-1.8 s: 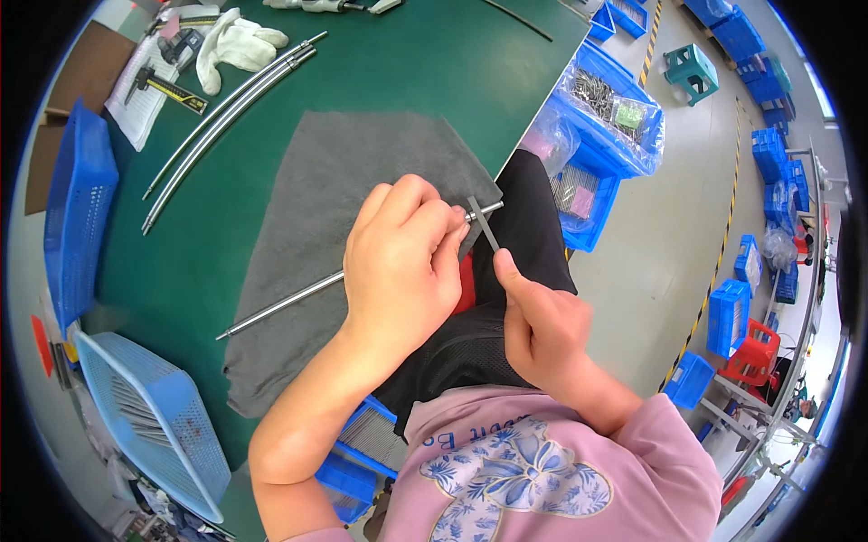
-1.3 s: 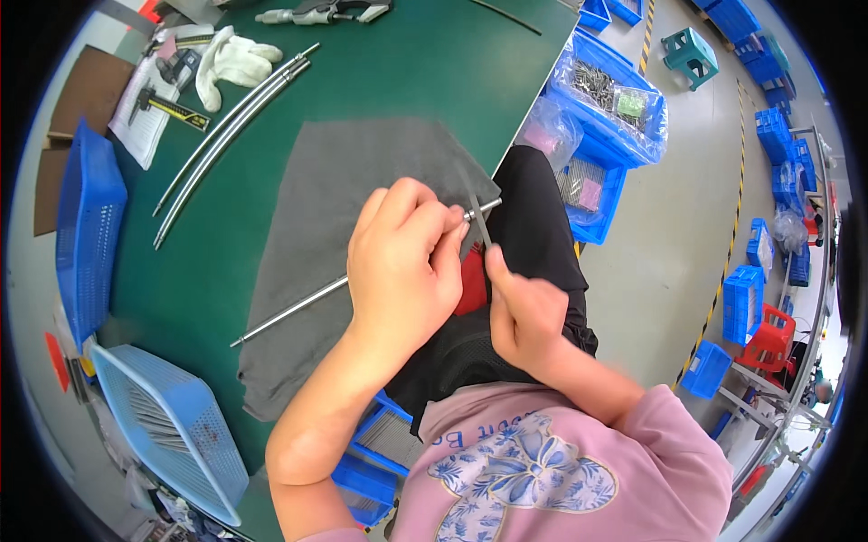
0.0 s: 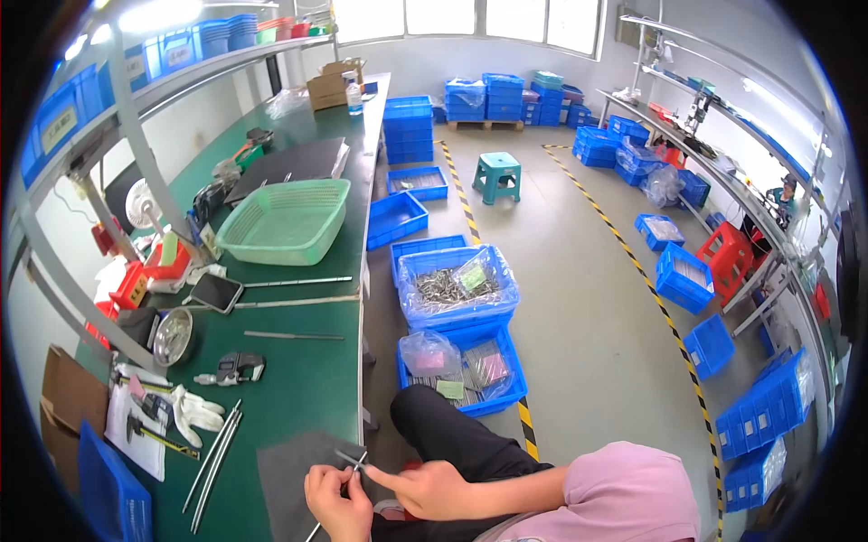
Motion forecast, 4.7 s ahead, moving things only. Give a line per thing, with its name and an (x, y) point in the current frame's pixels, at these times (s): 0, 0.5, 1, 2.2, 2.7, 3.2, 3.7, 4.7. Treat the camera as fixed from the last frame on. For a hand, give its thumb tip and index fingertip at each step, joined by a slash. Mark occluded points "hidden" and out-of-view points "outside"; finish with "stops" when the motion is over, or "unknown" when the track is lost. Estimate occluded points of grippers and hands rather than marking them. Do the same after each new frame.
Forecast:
small flat metal file: (355, 462) (347, 449) (360, 458) (382, 472) (391, 475) (392, 477) (373, 466) (357, 455)
right hand: (394, 486)/(361, 464) (390, 480)/(356, 453) (408, 490)/(371, 465) (417, 493)/(386, 477) (421, 492)/(393, 480) (422, 494)/(390, 480) (418, 491)/(385, 477) (401, 486)/(370, 467)

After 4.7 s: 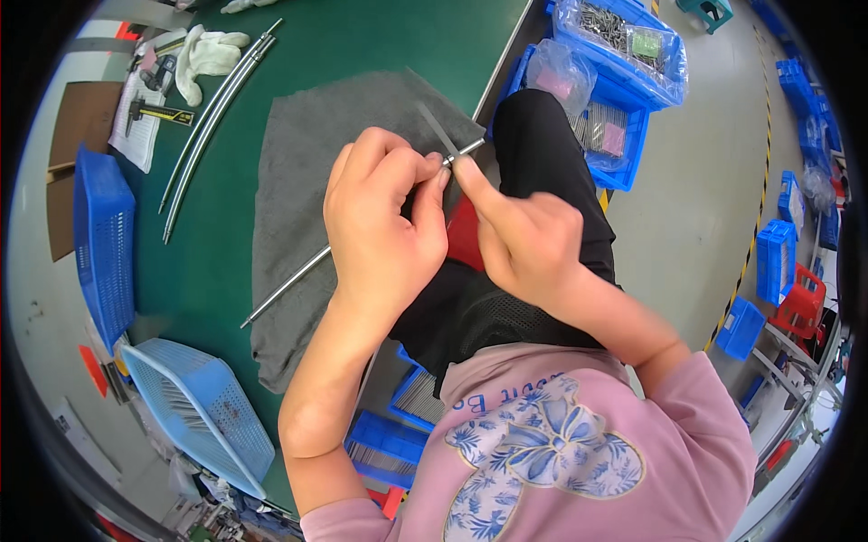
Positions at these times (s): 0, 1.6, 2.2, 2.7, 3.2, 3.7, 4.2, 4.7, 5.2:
small flat metal file: (445, 140) (465, 164) (468, 170) (469, 164) (532, 128) (522, 120) (528, 123) (534, 110) (531, 122)
right hand: (481, 213)/(460, 165) (504, 229)/(484, 185) (514, 236)/(486, 191) (514, 235)/(479, 191) (493, 185)/(499, 156) (490, 171)/(498, 158) (487, 176)/(497, 150) (511, 156)/(509, 143) (497, 134)/(502, 132)

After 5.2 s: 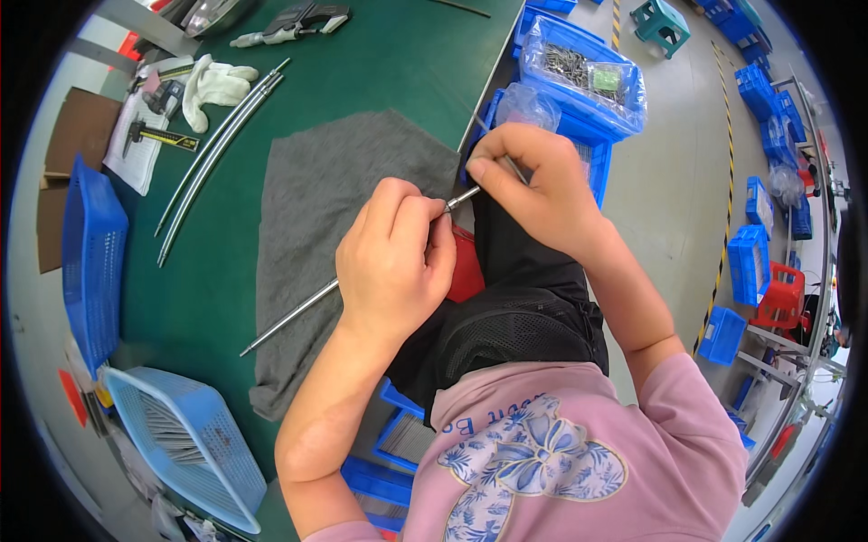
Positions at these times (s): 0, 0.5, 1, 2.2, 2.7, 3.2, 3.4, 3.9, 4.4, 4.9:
long steel rod with collar: (331, 286) (330, 286) (327, 290) (287, 321) (289, 327) (289, 329) (291, 329) (319, 316) (327, 316) (330, 315)
small flat metal file: (505, 154) (442, 146) (472, 121) (493, 192) (493, 188) (494, 182) (506, 174) (479, 181) (469, 207) (451, 202)
left hand: (439, 219)/(434, 214) (437, 219)/(431, 214) (439, 224)/(436, 220) (445, 274)/(452, 264) (446, 273)/(451, 266) (441, 267)/(442, 259) (438, 263)/(439, 258) (412, 207)/(408, 202) (419, 217)/(415, 216) (424, 216)/(418, 217)
right hand: (475, 166)/(480, 165) (471, 200)/(473, 193) (491, 175)/(489, 164) (508, 270)/(509, 253) (494, 256)/(506, 248) (512, 247)/(503, 242) (525, 242)/(510, 232) (507, 205)/(494, 187) (496, 236)/(485, 226) (488, 246)/(467, 210)

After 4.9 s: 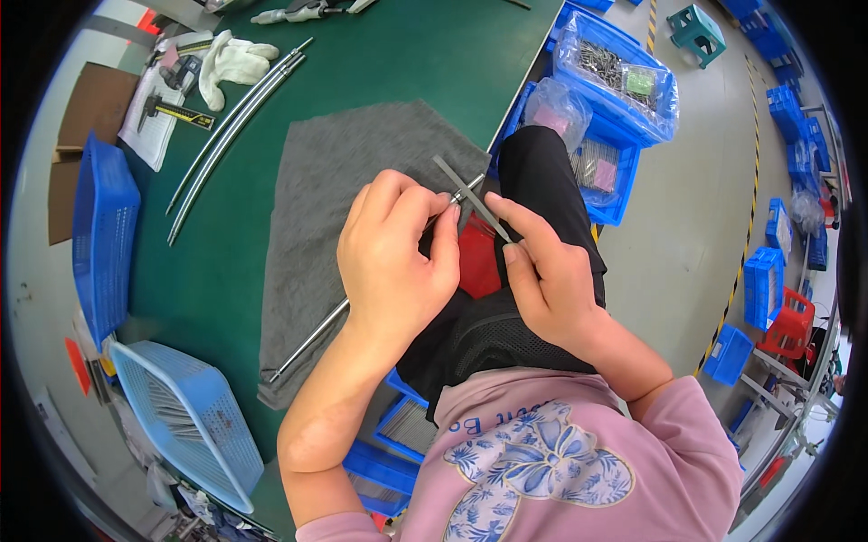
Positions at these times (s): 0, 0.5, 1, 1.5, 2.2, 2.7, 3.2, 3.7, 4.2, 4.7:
long steel rod with collar: (340, 308) (341, 307) (345, 308) (342, 310) (345, 314) (347, 313) (345, 319) (341, 319) (343, 319) (337, 326)
small flat metal file: (475, 199) (468, 197) (468, 199) (455, 183) (472, 208) (477, 215) (478, 220) (458, 202) (491, 241) (488, 234)
left hand: (445, 212)/(439, 214) (448, 210)/(439, 214) (446, 215)/(439, 216) (447, 217)/(440, 218) (449, 222)/(443, 221) (447, 218)/(440, 219) (443, 221)/(437, 220) (434, 212)/(428, 219) (442, 225)/(435, 219) (442, 231)/(437, 222)
right hand: (508, 249)/(491, 210) (513, 256)/(482, 201) (526, 272)/(484, 214) (517, 267)/(473, 205) (524, 266)/(490, 218) (507, 261)/(484, 223) (529, 275)/(491, 226) (523, 271)/(482, 222) (530, 286)/(510, 252) (522, 280)/(508, 241)

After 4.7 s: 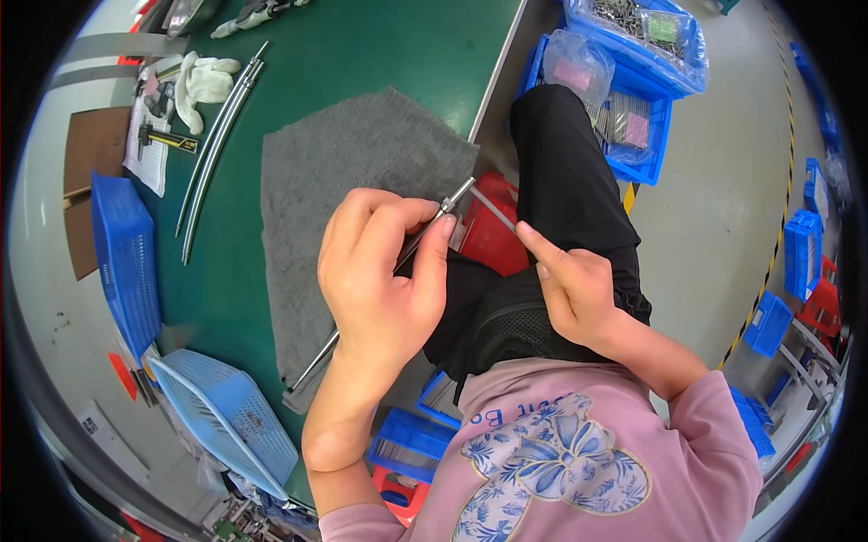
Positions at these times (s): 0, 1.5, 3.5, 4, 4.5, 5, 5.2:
small flat metal file: (500, 215) (458, 192) (444, 185) (411, 169) (423, 169) (491, 212) (494, 209)
left hand: (440, 224)/(429, 218) (435, 211)/(429, 211) (432, 213)/(425, 216) (424, 209)/(417, 215) (430, 206)/(423, 208) (428, 213)/(422, 210) (423, 210)/(418, 205)
right hand: (543, 263)/(522, 224) (529, 255)/(482, 213) (503, 241)/(461, 208) (496, 232)/(438, 188) (507, 230)/(451, 188) (537, 260)/(508, 227) (539, 260)/(513, 223)

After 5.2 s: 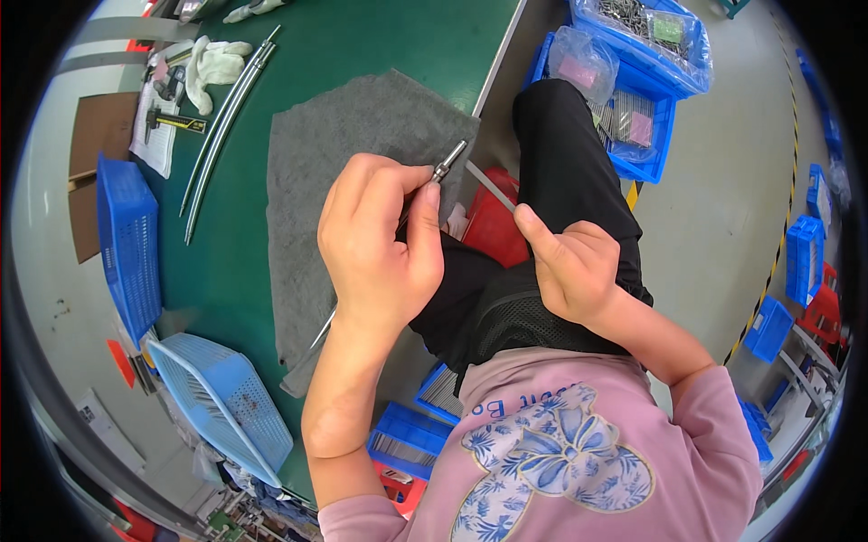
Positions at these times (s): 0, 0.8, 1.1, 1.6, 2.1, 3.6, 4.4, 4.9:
long steel rod with collar: (331, 317) (335, 315) (333, 316) (335, 316) (338, 314) (335, 272) hidden hidden
small flat metal file: (498, 194) (478, 190) (435, 157) (457, 174) (466, 193) (554, 183) (560, 168) hidden
left hand: (427, 190)/(423, 184) (429, 188)/(427, 182) (428, 189)/(426, 187) (436, 191)/(431, 192) (433, 194)/(427, 198) (380, 197)/(366, 184) (142, 210)/(134, 230) (254, 378)/(241, 375)
right hand: (541, 247)/(516, 207) (532, 245)/(498, 206) (512, 232)/(459, 179) (526, 234)/(474, 184) (525, 240)/(477, 192) (572, 233)/(562, 190) (586, 211)/(571, 178) (557, 130)/(540, 89)

